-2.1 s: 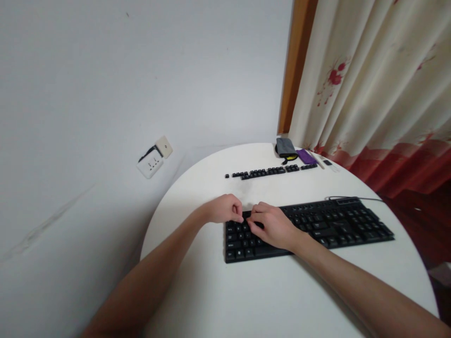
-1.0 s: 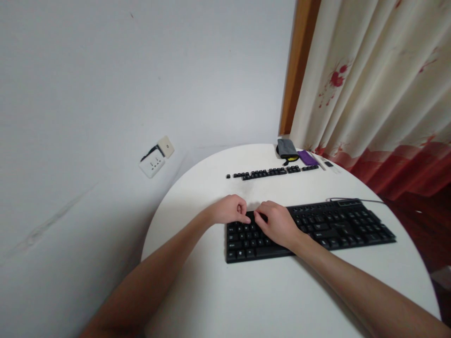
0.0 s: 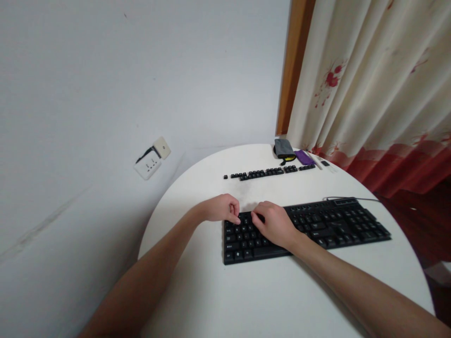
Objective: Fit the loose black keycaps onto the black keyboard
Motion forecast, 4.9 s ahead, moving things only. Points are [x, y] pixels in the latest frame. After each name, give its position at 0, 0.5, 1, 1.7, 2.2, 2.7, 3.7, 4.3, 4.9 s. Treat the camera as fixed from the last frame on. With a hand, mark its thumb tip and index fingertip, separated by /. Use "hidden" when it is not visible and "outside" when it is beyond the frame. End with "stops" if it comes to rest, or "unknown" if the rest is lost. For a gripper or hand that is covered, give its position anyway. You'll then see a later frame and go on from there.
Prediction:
black keycap: [241, 179] [241, 179] [244, 178] [243, 183] [245, 184] [254, 201] [255, 217] stops
black keycap: [245, 178] [245, 178] [247, 177] [247, 182] [249, 184] [260, 203] [261, 200] [260, 204] [260, 210]
left hand: [240, 225]/[236, 220] [237, 188]/[240, 181] [245, 179]/[246, 177] [244, 185]/[247, 180] [248, 186]/[250, 184] [256, 205]/[259, 203] [254, 219]/[259, 220] stops
right hand: [254, 213]/[256, 222] [254, 214]/[256, 221] [254, 213]/[255, 221] [254, 213]/[255, 221] [261, 204]/[258, 205] [260, 205]/[260, 204] [265, 202]/[261, 201] [263, 205]/[259, 204] [264, 211]/[259, 213]

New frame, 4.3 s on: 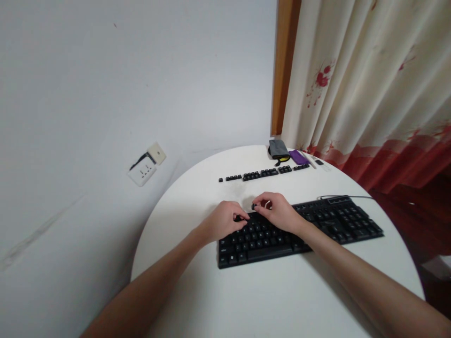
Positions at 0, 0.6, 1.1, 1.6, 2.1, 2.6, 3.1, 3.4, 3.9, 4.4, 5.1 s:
black keycap: [254, 207] [254, 213] [251, 219] [251, 221] [251, 221] [252, 222] [252, 221] [253, 221] [253, 221] [253, 221] hidden
left hand: [245, 223]/[251, 221] [246, 223]/[252, 222] [245, 225]/[249, 221] [246, 224]/[248, 225] [243, 224]/[248, 229] [236, 221]/[246, 231] [238, 218]/[249, 228] [235, 207]/[244, 215] [229, 202]/[238, 208] [227, 196]/[235, 195] [248, 180]/[250, 176]
right hand: [256, 207]/[253, 206] [258, 213]/[253, 215] [257, 221]/[252, 222] [256, 224]/[253, 223] [258, 224]/[254, 228] [259, 226]/[257, 230] [260, 225]/[257, 230] [262, 205]/[256, 208] [264, 219]/[249, 224] [264, 210]/[256, 215] [266, 206]/[259, 210]

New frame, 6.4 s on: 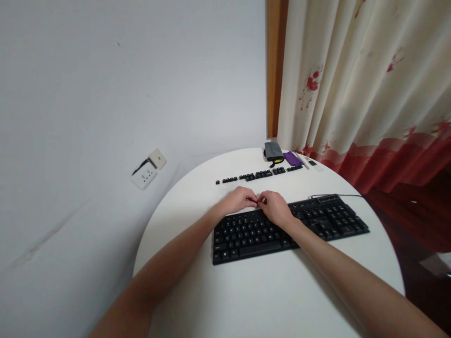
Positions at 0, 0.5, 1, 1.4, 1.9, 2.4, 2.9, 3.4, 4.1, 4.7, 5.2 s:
black keycap: [254, 201] [250, 203] [251, 217] [251, 217] [251, 218] [252, 219] hidden hidden hidden hidden hidden
black keycap: [259, 200] [259, 202] [258, 202] [258, 203] [259, 203] [258, 203] [258, 200] [259, 206] [257, 210] [257, 219] [256, 217]
left hand: [258, 206]/[259, 205] [251, 207]/[254, 201] [254, 221]/[255, 218] [252, 217]/[255, 218] [252, 218]/[254, 218] [253, 222]/[256, 223] stops
right hand: [259, 203]/[258, 204] [260, 203]/[258, 205] [260, 203]/[259, 205] [260, 203]/[259, 206] [260, 203]/[259, 205] [259, 203]/[259, 205] [259, 196]/[257, 201] [261, 202]/[257, 208] [264, 209]/[255, 210] [262, 218]/[256, 221] [261, 218]/[256, 225]

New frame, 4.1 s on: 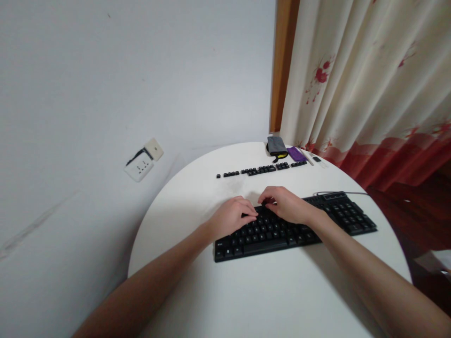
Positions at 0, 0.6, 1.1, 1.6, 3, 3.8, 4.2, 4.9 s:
black keycap: [261, 206] [260, 215] [260, 213] [260, 215] [263, 214] [263, 214] hidden hidden
left hand: [257, 219]/[259, 220] [256, 219]/[260, 220] [257, 219]/[259, 221] [256, 219]/[260, 220] [250, 204]/[252, 209] [249, 178]/[252, 173] [253, 175]/[255, 173] [254, 176]/[257, 175]
right hand: [269, 204]/[260, 206] [267, 214]/[261, 217] [266, 215]/[261, 222] [263, 215]/[260, 217] [283, 183]/[276, 183] [284, 189]/[279, 192] stops

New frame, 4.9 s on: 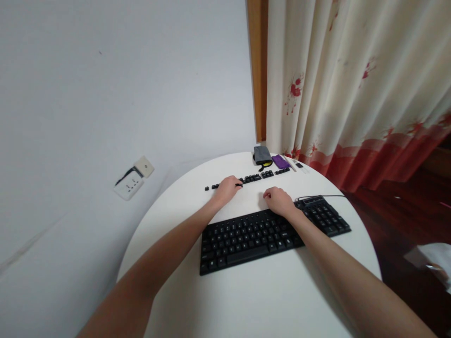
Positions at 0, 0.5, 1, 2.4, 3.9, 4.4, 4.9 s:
black keycap: [238, 185] [241, 190] [249, 195] [251, 220] stops
black keycap: [241, 186] [245, 191] [254, 197] [259, 200] [256, 220] stops
left hand: [241, 187]/[244, 185] [241, 190]/[244, 185] [250, 199]/[254, 196] [252, 223]/[256, 223] [253, 225]/[256, 226] [253, 226]/[254, 228] [244, 217]/[253, 216]
right hand: [268, 197]/[265, 199] [268, 197]/[265, 200] [258, 202]/[256, 195] [261, 202]/[257, 200] [258, 219]/[258, 222] [259, 221]/[261, 215] [266, 192]/[268, 198]

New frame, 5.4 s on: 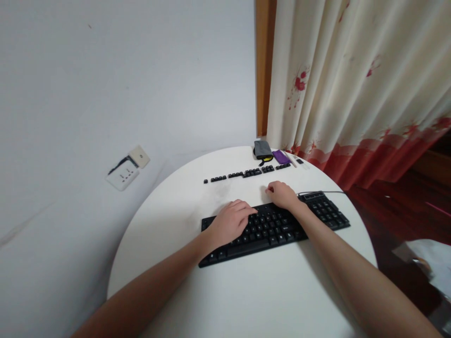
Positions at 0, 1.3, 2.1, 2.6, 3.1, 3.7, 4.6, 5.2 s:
black keycap: [245, 177] [247, 176] [258, 192] [261, 203] [264, 211] [265, 215] hidden hidden
black keycap: [248, 176] [250, 177] [262, 192] [262, 191] [262, 191] [262, 192] [268, 208] [268, 213]
left hand: [247, 216]/[259, 214] [249, 179]/[251, 178] [259, 195]/[261, 196] [262, 208]/[265, 205] [263, 214]/[268, 214] [264, 220]/[268, 221] [258, 218]/[268, 216] [259, 217]/[268, 216]
right hand: [267, 190]/[269, 193] [268, 190]/[268, 192] [263, 194]/[261, 194] [263, 194]/[261, 193] [262, 193]/[261, 193] [263, 194]/[261, 193] [272, 210]/[267, 209] [272, 217]/[268, 212]

